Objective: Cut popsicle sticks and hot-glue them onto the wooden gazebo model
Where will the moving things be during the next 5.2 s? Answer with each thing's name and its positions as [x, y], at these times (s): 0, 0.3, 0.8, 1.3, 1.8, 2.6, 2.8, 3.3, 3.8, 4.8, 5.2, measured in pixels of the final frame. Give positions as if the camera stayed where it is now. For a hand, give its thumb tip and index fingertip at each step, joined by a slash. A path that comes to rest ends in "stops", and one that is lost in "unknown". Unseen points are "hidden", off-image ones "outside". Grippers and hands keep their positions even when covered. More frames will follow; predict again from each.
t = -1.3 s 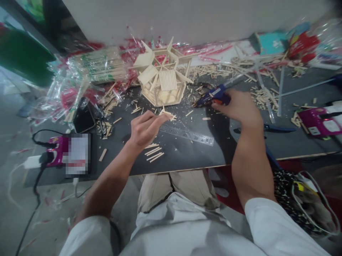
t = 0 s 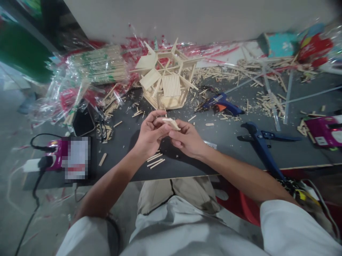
small wooden lattice piece: [170, 123] [173, 121] [176, 123] [179, 121] [176, 124] [180, 122] [183, 119] [182, 117] [186, 110] [170, 102] [171, 104]
left hand: [172, 126]/[164, 115] [174, 126]/[164, 115] [178, 131]/[167, 114] [178, 130]/[167, 117] [177, 127]/[166, 120] [180, 135]/[174, 132] [174, 131]/[171, 130] [156, 108]/[154, 105] [168, 99]/[166, 102] [166, 97]/[166, 100] [167, 100]/[168, 101]
right hand: [168, 132]/[169, 129] [172, 127]/[171, 127] [178, 126]/[174, 130] [181, 125]/[181, 126] [180, 129]/[183, 129] [185, 124]/[187, 122] [185, 122]/[189, 119] [181, 121]/[185, 118] [186, 116]/[186, 113] [175, 93]/[178, 96] [178, 93]/[182, 95]

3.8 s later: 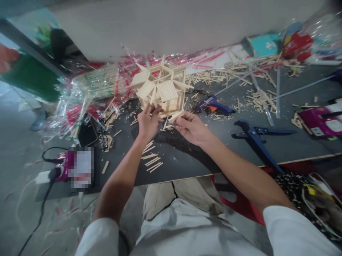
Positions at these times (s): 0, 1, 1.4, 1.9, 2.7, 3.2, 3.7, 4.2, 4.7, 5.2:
wooden gazebo model: [162, 87] [157, 96] [159, 96] [161, 96] [162, 99] [161, 97] [161, 98] [161, 99] [157, 96] [154, 97]
small wooden lattice piece: [176, 116] [161, 110] [162, 111] [164, 111] [165, 113] [165, 113] [167, 114] [168, 115] hidden hidden
left hand: [161, 108]/[159, 110] [157, 107]/[158, 108] [158, 109]/[160, 109] [160, 110]/[161, 111] [162, 111]/[163, 110] [161, 111]/[162, 112] [163, 113]/[163, 112] [164, 114]/[163, 112] [152, 109]/[155, 108] [141, 105]/[146, 113]
right hand: [176, 121]/[177, 119] [164, 102]/[168, 104] [167, 102]/[172, 103] [168, 103]/[173, 104] [169, 103]/[172, 104] [168, 102]/[171, 104] [168, 102]/[171, 105] [170, 102]/[171, 103] [166, 107]/[170, 111] [177, 101]/[179, 97]

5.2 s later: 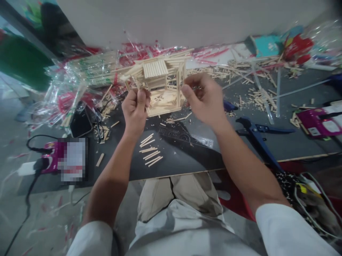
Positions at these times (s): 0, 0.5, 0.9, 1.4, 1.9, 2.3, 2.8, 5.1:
blue hot glue gun: [229, 106] [229, 106] [229, 106] [229, 106] [208, 99] [211, 98] [212, 98] [216, 91]
left hand: [143, 89]/[147, 101] [154, 95]/[155, 105] [157, 106]/[153, 111] [154, 108]/[149, 111] [149, 121]/[147, 121] [156, 136]/[157, 131] [168, 124]/[175, 122] unknown
right hand: [183, 87]/[184, 86] [182, 98]/[181, 96] [178, 106]/[181, 108] [183, 108]/[186, 104] [212, 94]/[214, 93] [207, 96]/[217, 93] [210, 106]/[217, 92] [215, 84]/[218, 92]

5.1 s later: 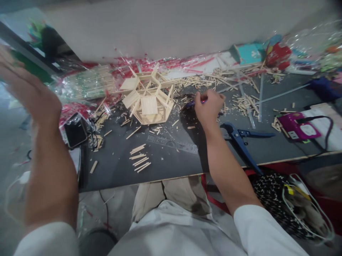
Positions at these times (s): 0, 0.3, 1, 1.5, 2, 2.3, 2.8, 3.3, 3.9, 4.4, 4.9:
bunch of long wooden sticks: hidden hidden [173, 145] [176, 143] [217, 169] [199, 169] [199, 149] [173, 151] [174, 148] stops
clear and green plastic wrappers: hidden hidden [176, 143] [172, 152] [191, 164] [179, 167] [105, 120] [156, 146] [149, 139] [95, 67] hidden
right hand: [198, 94]/[201, 101] [204, 90]/[205, 99] [166, 151]/[158, 149] [168, 153]/[163, 151] [232, 173]/[222, 153] [210, 172]/[207, 171] [229, 157]/[225, 154] [195, 148]/[194, 148] [196, 148]/[194, 148] stops

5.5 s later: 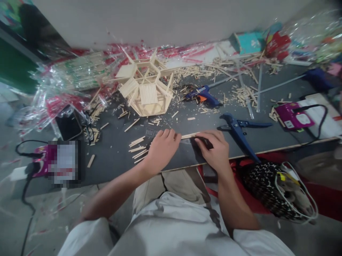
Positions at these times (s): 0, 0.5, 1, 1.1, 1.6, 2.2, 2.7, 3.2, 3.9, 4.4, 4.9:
bunch of long wooden sticks: [185, 137] [184, 139] [189, 140] [180, 139] [137, 132] [138, 136] stops
clear plastic ruler: hidden hidden hidden hidden [180, 137] [189, 138] [184, 138] stops
left hand: [170, 142]/[174, 141] [170, 141]/[174, 141] [173, 140]/[178, 142] [164, 140]/[169, 141] [124, 141]/[133, 139] [133, 138]/[136, 136] [132, 135]/[132, 129] [138, 112]/[135, 106] [122, 104]/[121, 99] [113, 107]/[119, 106] [136, 140]/[139, 144]
right hand: [198, 139]/[196, 137] [189, 147]/[198, 128] [188, 145]/[199, 125] [188, 143]/[198, 125] [194, 141]/[195, 136] [208, 142]/[206, 138] [191, 121]/[190, 114] [164, 106]/[164, 102] [170, 105]/[169, 96] [162, 112]/[159, 106] [199, 108]/[213, 96]

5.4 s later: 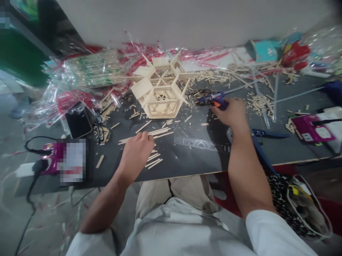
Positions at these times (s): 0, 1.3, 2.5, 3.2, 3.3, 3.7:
blue hot glue gun: [216, 100] [205, 41] [171, 68] [177, 52] stops
short wooden stick: hidden [141, 86] [128, 78] stops
left hand: [142, 144]/[147, 145] [146, 91]/[146, 91] [136, 83]/[130, 86] [137, 85]/[132, 88] stops
right hand: [213, 108]/[220, 102] [203, 66]/[208, 53] [180, 80]/[185, 73] [186, 68]/[184, 60] stops

